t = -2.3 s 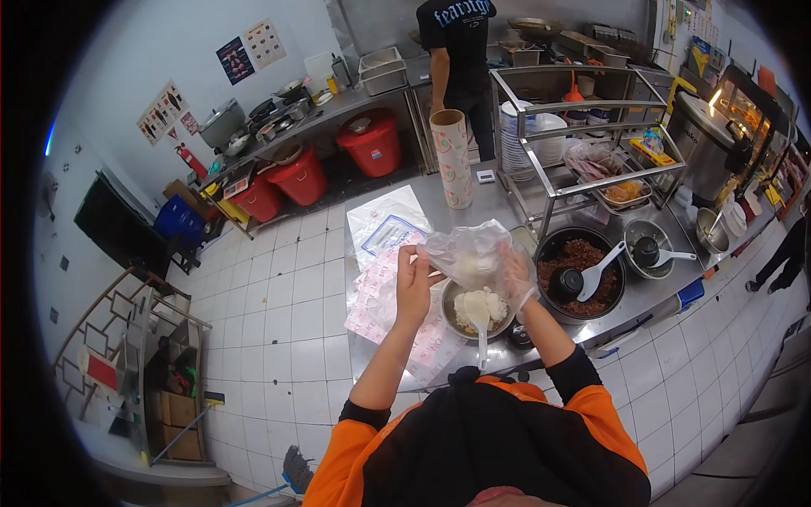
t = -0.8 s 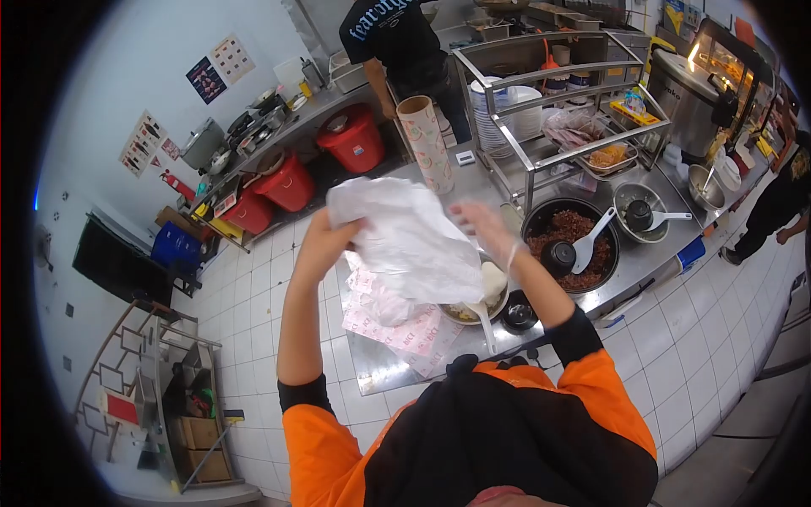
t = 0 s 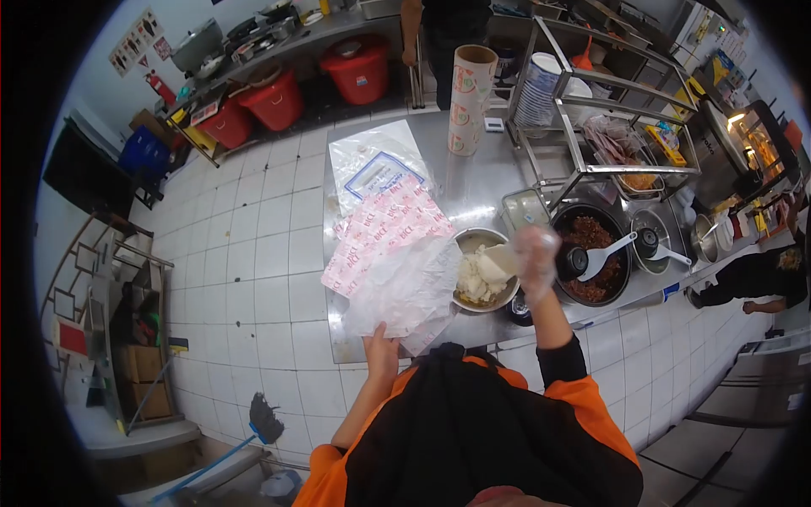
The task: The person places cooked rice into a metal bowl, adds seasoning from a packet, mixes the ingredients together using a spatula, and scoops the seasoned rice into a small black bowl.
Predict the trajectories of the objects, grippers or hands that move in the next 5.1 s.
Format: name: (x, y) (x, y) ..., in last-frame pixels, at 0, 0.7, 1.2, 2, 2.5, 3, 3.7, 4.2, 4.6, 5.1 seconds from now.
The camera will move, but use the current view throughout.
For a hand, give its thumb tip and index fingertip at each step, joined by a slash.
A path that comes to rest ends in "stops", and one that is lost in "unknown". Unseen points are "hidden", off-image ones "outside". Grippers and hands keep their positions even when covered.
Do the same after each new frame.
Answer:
translucent white plastic bag: (405, 289) (383, 307) (390, 301) (413, 320) (414, 304) stops
metal mixing bowl with rice: (482, 270) (482, 270) (471, 278) (487, 285) (487, 285) (487, 285) (487, 285) (487, 285) (487, 285) (494, 289)
white rice spatula: (504, 257) (496, 253) (496, 261) (502, 298) (508, 286) (508, 286) (508, 286) (517, 292) (539, 280) (539, 280)
small black bowl: (521, 308) (521, 308) (521, 308) (521, 308) (521, 308) (470, 387) (562, 426) (454, 210) (467, 211) (467, 211)
clear packet of orange seasoning: (637, 180) (637, 180) (637, 180) (637, 180) (637, 180) (637, 180) (637, 180) (637, 180) (637, 180) (640, 163)
left hand: (384, 324)/(373, 316) (394, 290)/(388, 266) (445, 290)/(433, 253) (417, 311)/(415, 285) (491, 434)/(506, 427) (456, 390)/(470, 390) (542, 408)/(566, 402) (460, 235)/(446, 219) (467, 239)/(461, 209) (454, 289)/(444, 278)
right hand: (532, 234)/(522, 242) (495, 233)/(496, 231) (490, 244)/(500, 237) (501, 312)/(513, 289) (503, 470)/(502, 469) (373, 487)/(368, 488) (534, 422)/(536, 415) (523, 300)/(533, 285) (671, 223)/(669, 215) (653, 173)/(646, 169)

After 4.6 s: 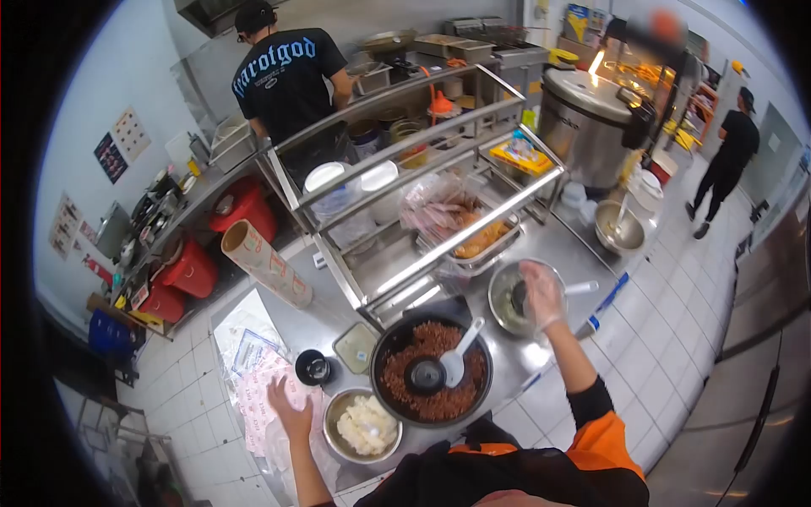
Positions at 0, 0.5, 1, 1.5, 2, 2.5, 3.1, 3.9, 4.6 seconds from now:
clear packet of orange seasoning: (482, 237) (468, 221) (469, 231) (470, 223) (500, 273) (338, 428) (331, 429) (348, 435) (344, 434)
left hand: (304, 403)/(283, 383) (330, 436)/(318, 431) (360, 436)/(330, 430) (339, 434)/(322, 427) (284, 426)/(276, 418) (321, 427)/(319, 421) (309, 429)/(308, 428) (326, 434)/(327, 435) (323, 435)/(318, 432)
right hand: (524, 279)/(521, 268) (484, 224)/(477, 224) (468, 216)/(472, 212) (473, 212)/(470, 210) (506, 280)/(511, 257) (341, 431)/(329, 415) (335, 426)/(339, 415) (345, 428)/(351, 426) (328, 431)/(336, 423)

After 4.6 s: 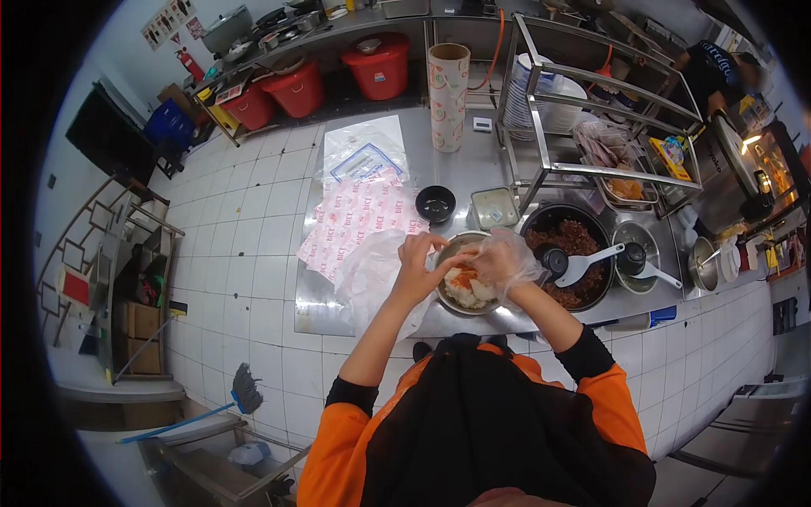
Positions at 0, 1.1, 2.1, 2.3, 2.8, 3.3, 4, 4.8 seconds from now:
clear packet of orange seasoning: (464, 271) (466, 274) (470, 267) (472, 267) (470, 268) (468, 270) (467, 270) (620, 219)
right hand: (457, 259)/(463, 257) (491, 277)/(487, 264) (480, 281)/(484, 271) (480, 273)/(481, 267) (481, 278)/(483, 271) (478, 285)/(485, 278) (472, 283)/(479, 280) (632, 220)/(627, 224)

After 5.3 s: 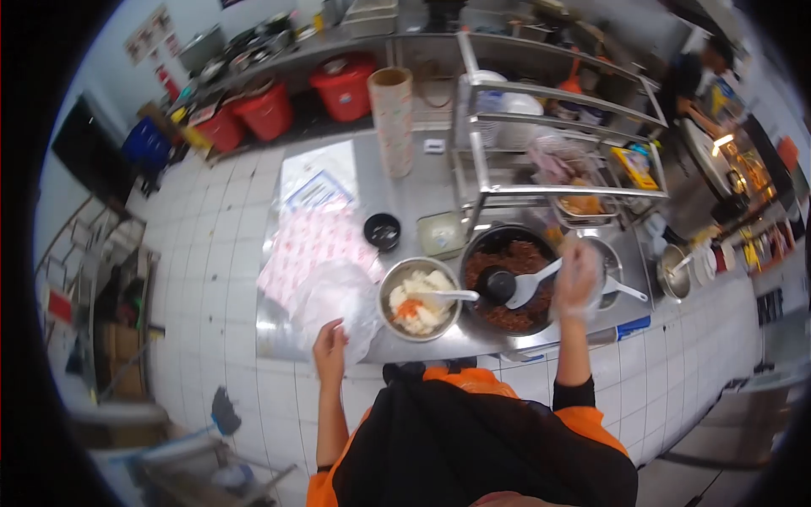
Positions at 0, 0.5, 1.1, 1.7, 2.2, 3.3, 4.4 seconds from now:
metal mixing bowl with rice: (419, 299) (419, 299) (419, 299) (413, 321) (416, 325) (425, 332) (421, 323)
white rice spatula: (442, 298) (423, 298) (421, 314) (423, 325) (423, 321) (447, 328) (435, 323)
left hand: (342, 329)/(343, 321) (352, 323)/(347, 309) (368, 323)/(366, 311) (379, 323)/(376, 311) (379, 324)/(377, 314) (388, 331)/(391, 310) (385, 324)/(389, 307)
right hand: (562, 249)/(569, 240) (425, 288)/(429, 303) (420, 313)/(428, 322) (423, 318)/(426, 320) (428, 330)/(429, 327) (449, 342)/(458, 338) (442, 326)/(448, 320)

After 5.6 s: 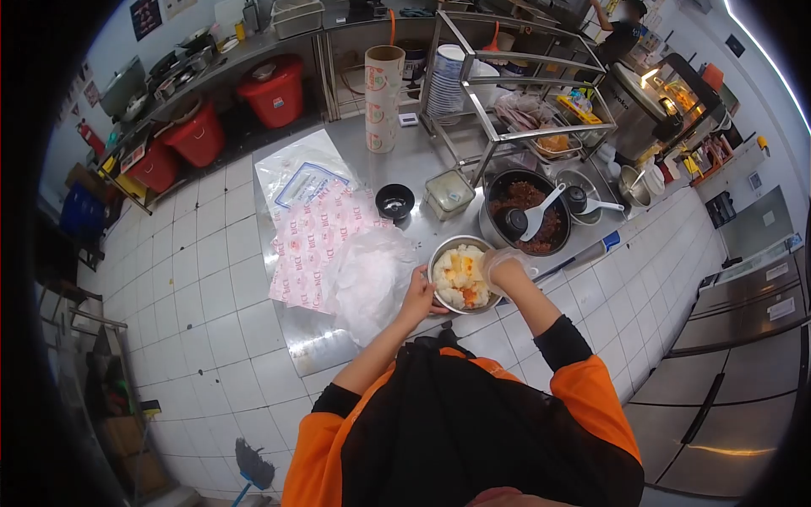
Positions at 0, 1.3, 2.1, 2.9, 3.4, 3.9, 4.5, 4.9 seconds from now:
white rice spatula: (475, 269) (462, 265) (462, 266) (449, 280) (462, 264) (456, 286) (454, 264) (458, 275)
right hand: (499, 277)/(497, 264) (484, 278)/(484, 272) (478, 265)/(478, 259) (473, 290)/(474, 282) (484, 273)/(483, 262) (473, 289)/(473, 283) (471, 273)/(471, 266) (479, 282)/(481, 270)

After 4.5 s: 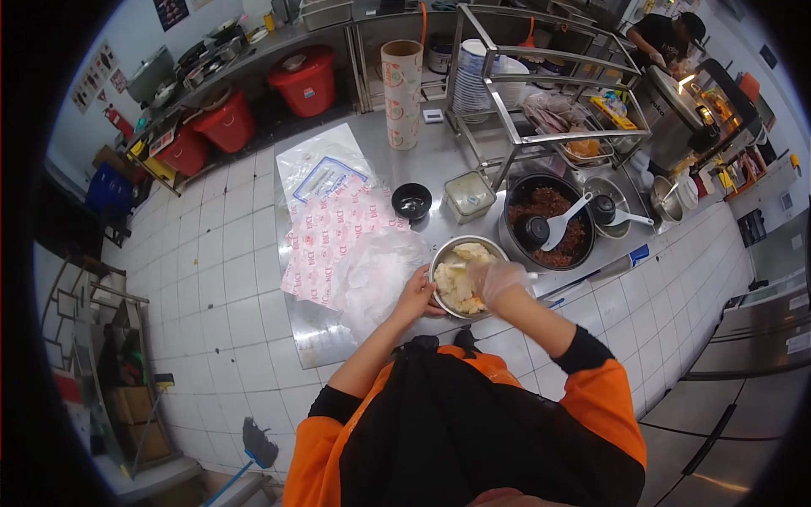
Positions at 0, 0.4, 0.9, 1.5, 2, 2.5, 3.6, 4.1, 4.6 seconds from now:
white rice spatula: (464, 273) (468, 285) (472, 280) (476, 276) (489, 265) (465, 294) (481, 282) (499, 273) (473, 277)
left hand: (434, 284)/(431, 266) (437, 285)/(433, 266) (438, 285)/(435, 265) (439, 285)/(434, 264) (438, 292)/(431, 270) (441, 292)/(432, 272) (443, 300)/(426, 279) (441, 279)/(435, 257) (440, 278)/(436, 262)
right hand: (481, 284)/(482, 276) (488, 294)/(492, 281) (491, 288)/(490, 276) (486, 285)/(490, 271) (500, 287)/(505, 271) (484, 302)/(487, 293) (511, 297)/(505, 281) (514, 287)/(513, 288) (491, 309)/(494, 306)

